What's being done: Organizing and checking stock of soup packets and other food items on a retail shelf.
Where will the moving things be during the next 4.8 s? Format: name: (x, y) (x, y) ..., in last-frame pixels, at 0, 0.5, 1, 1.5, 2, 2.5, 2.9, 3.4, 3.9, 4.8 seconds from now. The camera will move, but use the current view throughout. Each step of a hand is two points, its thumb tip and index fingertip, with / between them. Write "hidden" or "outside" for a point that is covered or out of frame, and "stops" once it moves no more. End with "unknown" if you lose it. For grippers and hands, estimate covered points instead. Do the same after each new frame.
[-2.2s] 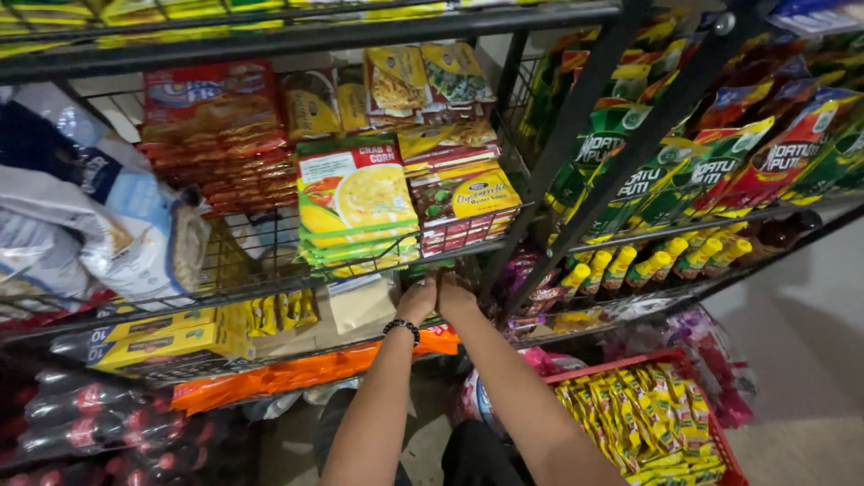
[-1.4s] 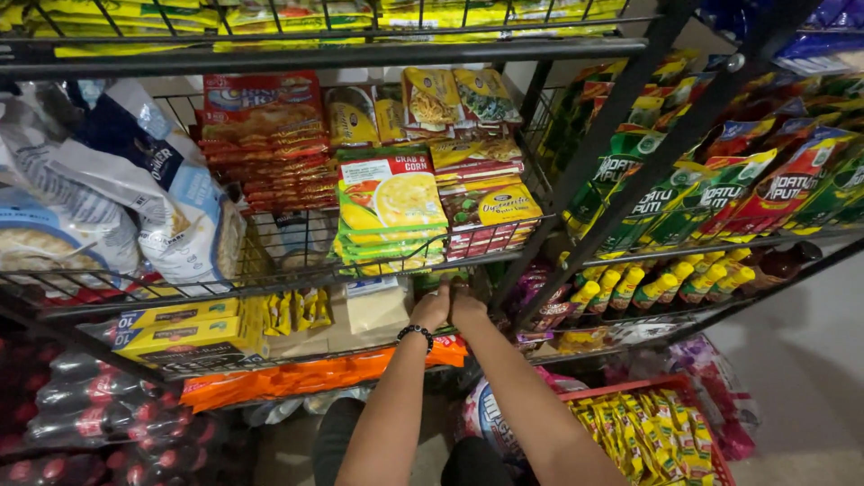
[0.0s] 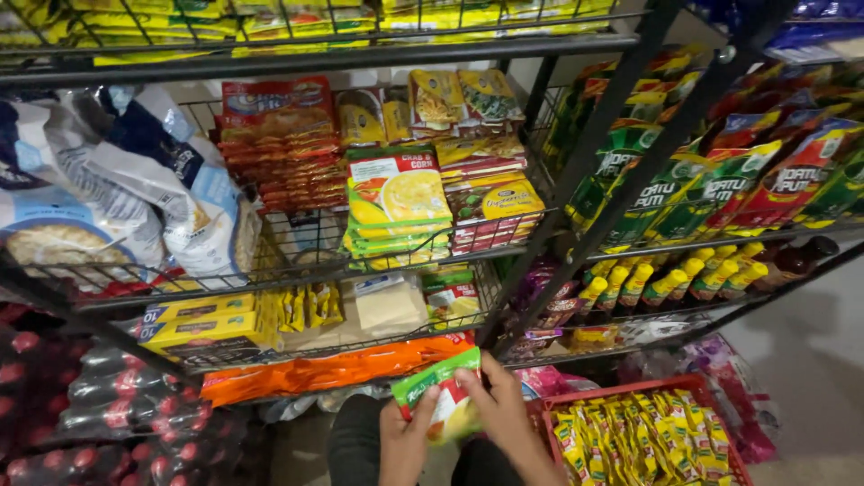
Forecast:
Knorr crab and corn soup packet: (443, 400) (422, 405) (419, 367) (397, 240) (388, 174) (395, 171) stops
left hand: (430, 388)/(437, 387) (398, 395)/(410, 389) (405, 407)/(386, 383) (364, 300)/(345, 275) (350, 190)/(340, 171) (362, 201)/(344, 173) (365, 201)/(347, 177) (346, 229)/(324, 200) (454, 316)/(453, 299) (450, 316)/(446, 310)
right hand: (459, 372)/(456, 366) (448, 398)/(442, 391) (464, 388)/(470, 349) (461, 303)/(463, 278) (437, 213)/(429, 187) (445, 207)/(440, 182) (447, 209)/(441, 184) (493, 222)/(494, 202) (479, 305)/(472, 290) (464, 303)/(468, 286)

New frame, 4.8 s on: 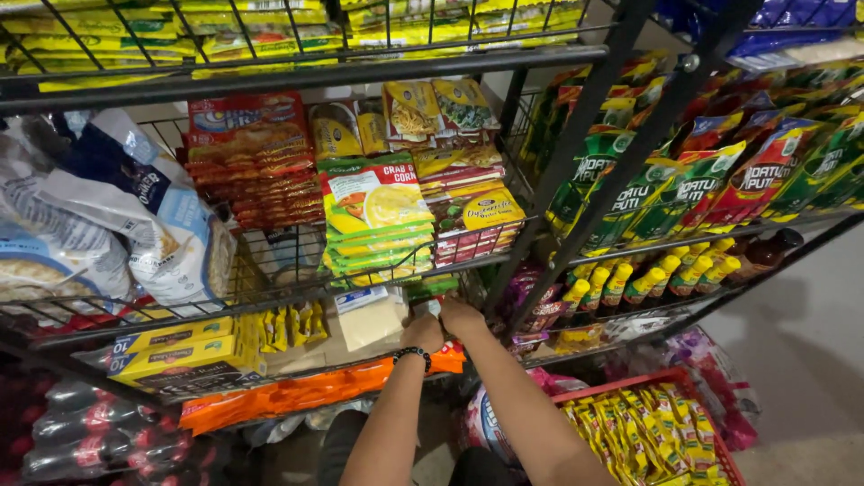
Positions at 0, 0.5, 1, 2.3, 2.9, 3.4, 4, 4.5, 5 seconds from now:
Knorr crab and corn soup packet: (436, 297) (435, 296) (428, 294) (437, 465) (410, 465) (397, 394) (367, 194) (371, 181) (380, 185)
left hand: (434, 329)/(430, 324) (439, 329)/(432, 327) (425, 312)/(409, 289) (406, 451)/(411, 439) (373, 459)/(372, 439) (379, 453)/(335, 429) (328, 237)/(307, 209) (327, 211)/(319, 182) (347, 365)/(321, 329)
right hand: (448, 315)/(452, 297) (448, 313)/(445, 303) (453, 294)/(451, 283) (456, 425)/(442, 429) (446, 474)/(442, 477) (458, 429)/(461, 392) (426, 233)/(427, 193) (425, 217)/(420, 185) (485, 318)/(485, 300)

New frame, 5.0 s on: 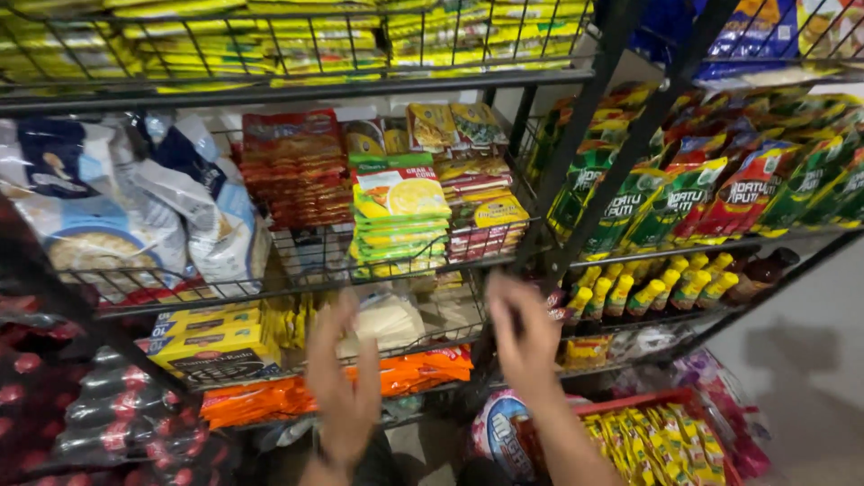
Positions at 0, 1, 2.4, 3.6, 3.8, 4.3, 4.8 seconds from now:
clear packet of beige powder with blue-printed label: (387, 321) (387, 321) (387, 321) (391, 319) (381, 358) (293, 254) (311, 249)
left hand: (369, 338)/(350, 306) outside/(388, 476) (366, 435)/(358, 425) (380, 348)/(364, 331) (368, 394)/(346, 368) (264, 263)/(266, 259) (298, 267)/(288, 265)
right hand: (490, 306)/(490, 290) outside/(466, 480) (463, 444)/(463, 429) (418, 339)/(423, 327) (417, 380)/(419, 355) (319, 278)/(320, 254) (321, 278)/(337, 268)

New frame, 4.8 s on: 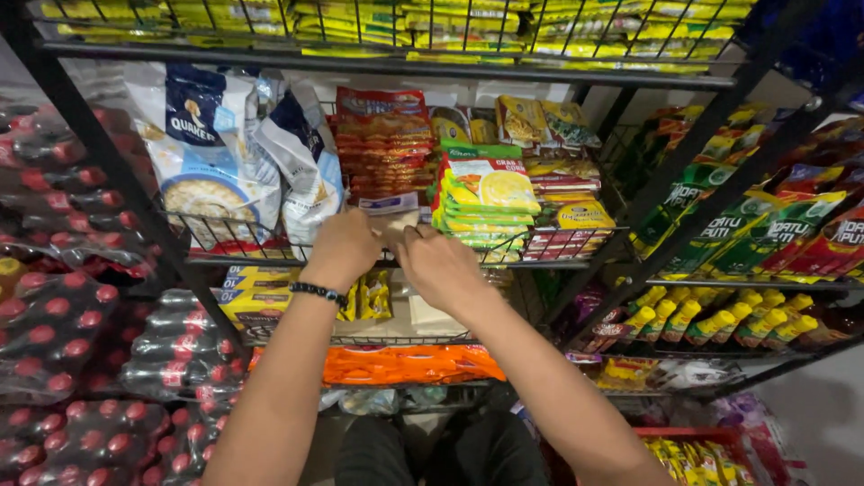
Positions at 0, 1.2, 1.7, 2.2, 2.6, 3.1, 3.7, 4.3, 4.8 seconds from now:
clear packet of beige powder with blue-printed label: (435, 311) (435, 311) (435, 311) (440, 303) (449, 315) (396, 252) (391, 230) stops
left hand: (373, 236)/(362, 232) (400, 248)/(390, 236) (426, 297)/(421, 296) (429, 319)/(423, 317) (432, 344)/(419, 328) (366, 293)/(358, 276) (361, 249)/(363, 244) (390, 228)/(367, 262) (408, 222)/(379, 270)
right hand: (401, 249)/(414, 242) (436, 380)/(436, 347) (485, 329)/(483, 317) (458, 315)/(470, 303) (480, 329)/(480, 309) (441, 299)/(446, 255) (425, 252)/(425, 246) (412, 265)/(421, 240) (422, 314)/(419, 276)

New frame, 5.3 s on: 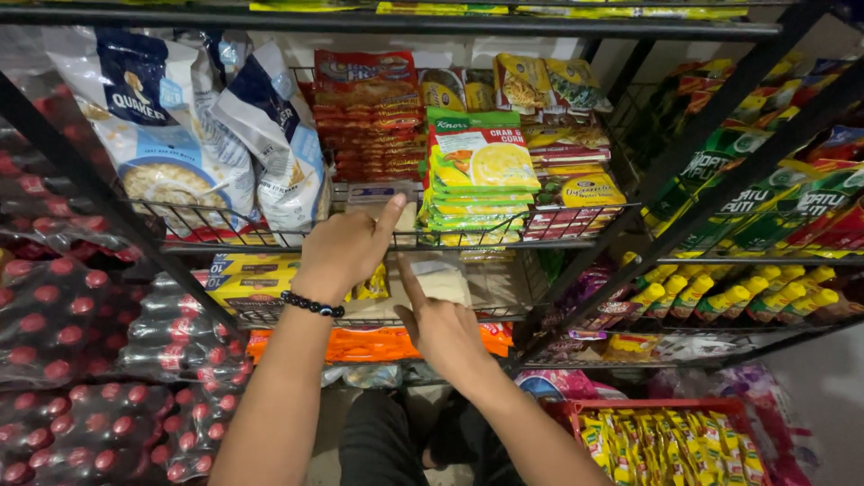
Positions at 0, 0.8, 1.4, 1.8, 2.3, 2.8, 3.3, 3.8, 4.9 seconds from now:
clear packet of beige powder with white label: (440, 283) (440, 283) (438, 282) (415, 310) (388, 292) (378, 252) (380, 217) stops
left hand: (398, 201)/(370, 252) (395, 311)/(389, 299) (426, 307)/(413, 298) (403, 347)/(394, 338) (363, 330)/(357, 320) (350, 302)/(346, 290) (340, 266)/(335, 262) (342, 256)/(330, 254) (395, 295)/(388, 288)
right hand: (400, 304)/(402, 252) (460, 305)/(460, 279) (463, 304)/(467, 290) (457, 327)/(458, 319) (427, 315)/(428, 307) (423, 292)/(424, 276) (417, 280)/(417, 260) (416, 280)/(424, 253) (487, 290)/(484, 282)

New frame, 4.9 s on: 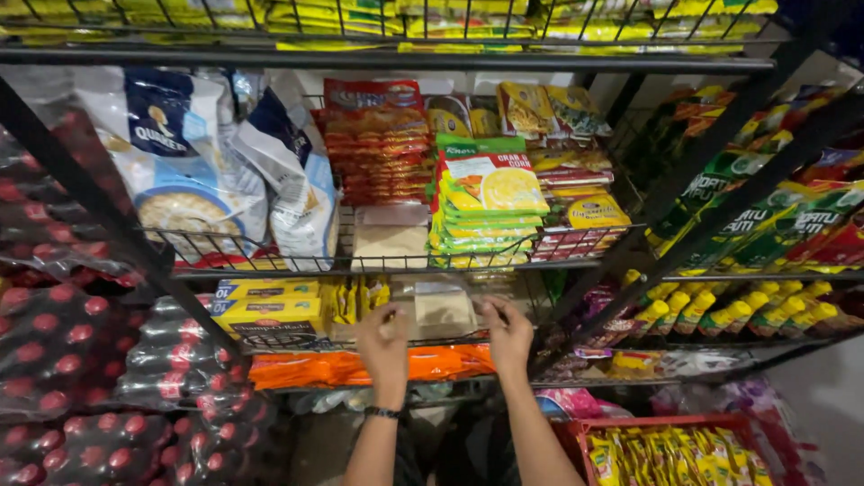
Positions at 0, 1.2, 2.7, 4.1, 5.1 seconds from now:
clear packet of beige powder with white label: (443, 306) (399, 330) (375, 311) (347, 227) (360, 202)
left hand: (396, 312)/(389, 305) (390, 357)/(386, 346) (356, 338)/(344, 314) (319, 261)/(307, 236) (354, 224)/(354, 219)
right hand: (487, 305)/(484, 297) (440, 353)/(444, 337) (405, 320)/(411, 288) (402, 253)/(414, 201) (391, 241)/(385, 239)

